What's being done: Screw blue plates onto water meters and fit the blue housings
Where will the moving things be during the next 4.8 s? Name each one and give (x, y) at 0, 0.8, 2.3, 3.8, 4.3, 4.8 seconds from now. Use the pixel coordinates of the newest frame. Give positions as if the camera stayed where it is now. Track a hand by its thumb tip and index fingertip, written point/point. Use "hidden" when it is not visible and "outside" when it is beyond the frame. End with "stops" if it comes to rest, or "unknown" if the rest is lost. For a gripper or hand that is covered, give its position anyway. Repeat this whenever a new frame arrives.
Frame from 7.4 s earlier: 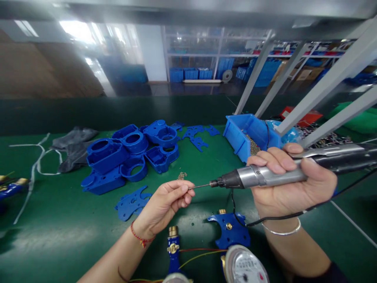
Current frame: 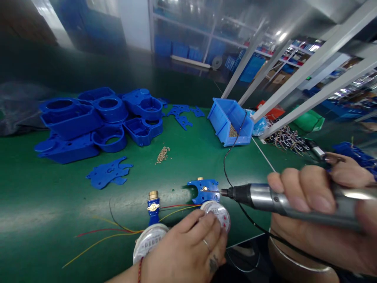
silver and black electric screwdriver: hidden (262, 175) (244, 174) hidden hidden (277, 171)
flat blue plate: (108, 172) (108, 172) (108, 172) (117, 173) (130, 168) (159, 184)
left hand: (220, 255)/(229, 236) (207, 247)/(225, 227) (213, 249)/(226, 226) (123, 177)/(120, 160) (119, 174)/(117, 156) (134, 198)/(145, 199)

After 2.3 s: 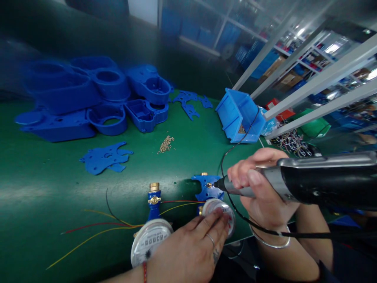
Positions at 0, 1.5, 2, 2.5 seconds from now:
silver and black electric screwdriver: (286, 181) hidden hidden (331, 182)
flat blue plate: (104, 157) (113, 157) (136, 153) (164, 175)
left hand: (219, 249)/(233, 226) (122, 162)/(119, 144) (121, 161)/(118, 139) (135, 188)/(147, 189)

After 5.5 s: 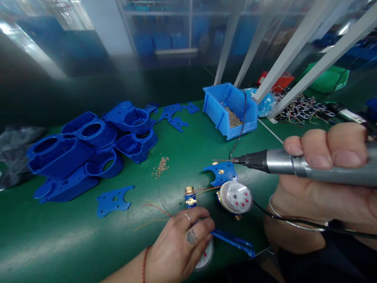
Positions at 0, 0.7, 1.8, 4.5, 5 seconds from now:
silver and black electric screwdriver: (336, 166) hidden (355, 180) hidden hidden
flat blue plate: (231, 241) (200, 228) (198, 226) (197, 230) (192, 232)
left hand: (209, 230)/(217, 224) (191, 219)/(202, 212) (195, 207)/(197, 199) (212, 221)/(214, 214) (197, 206)/(202, 204)

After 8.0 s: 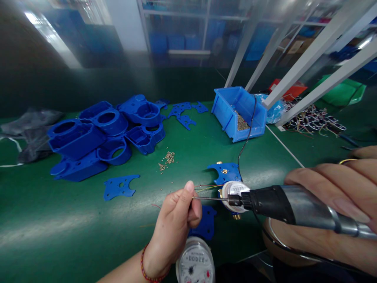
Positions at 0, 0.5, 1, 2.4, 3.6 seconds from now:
silver and black electric screwdriver: hidden hidden (287, 225) (244, 207) (230, 214)
flat blue plate: (204, 222) (204, 222) (204, 222) (197, 207) (195, 207)
small screw: (193, 197) (195, 203) (196, 210) hidden hidden
left hand: (194, 182)/(194, 218) (184, 180)/(199, 203) outside/(225, 256) (194, 196)/(181, 206) (195, 195)/(182, 205)

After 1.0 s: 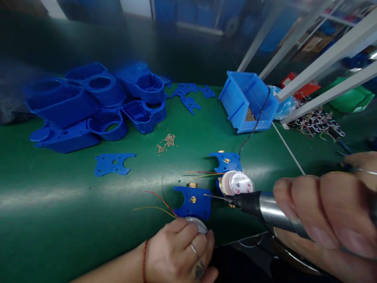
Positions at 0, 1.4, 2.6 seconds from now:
silver and black electric screwdriver: (324, 222) (291, 198) (265, 204)
flat blue plate: (194, 202) (198, 192) (198, 192)
left hand: (219, 265)/(221, 239) (193, 181)/(179, 189) (194, 180)/(180, 189)

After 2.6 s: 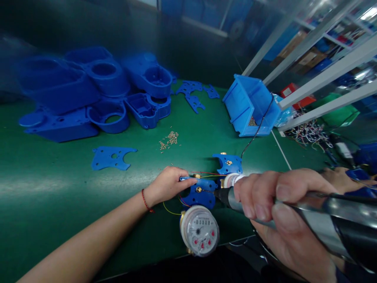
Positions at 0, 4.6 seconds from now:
flat blue plate: (200, 193) (200, 202)
left hand: (196, 180)/(182, 188) (211, 262)/(207, 275)

